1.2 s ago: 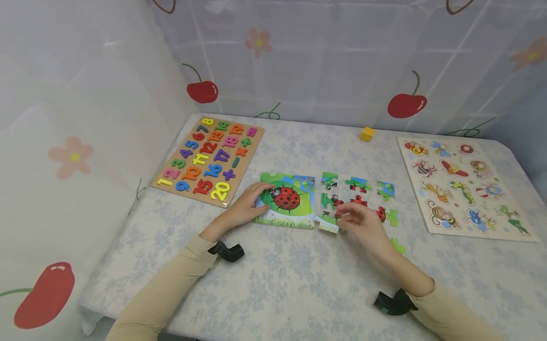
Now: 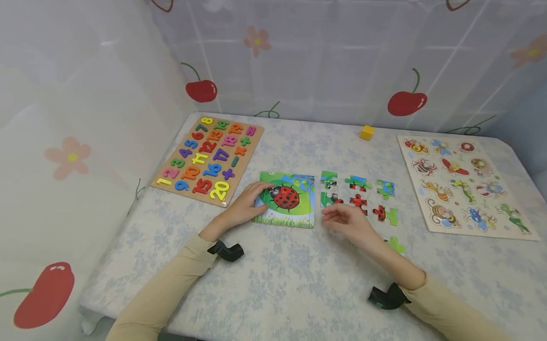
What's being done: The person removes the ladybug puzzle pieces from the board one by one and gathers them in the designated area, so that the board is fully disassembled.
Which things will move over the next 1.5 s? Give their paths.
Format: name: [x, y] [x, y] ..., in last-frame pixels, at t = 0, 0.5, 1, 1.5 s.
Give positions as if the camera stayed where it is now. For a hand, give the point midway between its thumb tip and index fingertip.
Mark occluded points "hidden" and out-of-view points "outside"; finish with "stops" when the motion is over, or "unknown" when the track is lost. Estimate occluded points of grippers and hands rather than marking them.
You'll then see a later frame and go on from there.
jigsaw corner piece with grass and green leaf: [263, 217] [263, 214] [268, 207] [291, 205]
right hand: [325, 220] [273, 210] [273, 202] [301, 192]

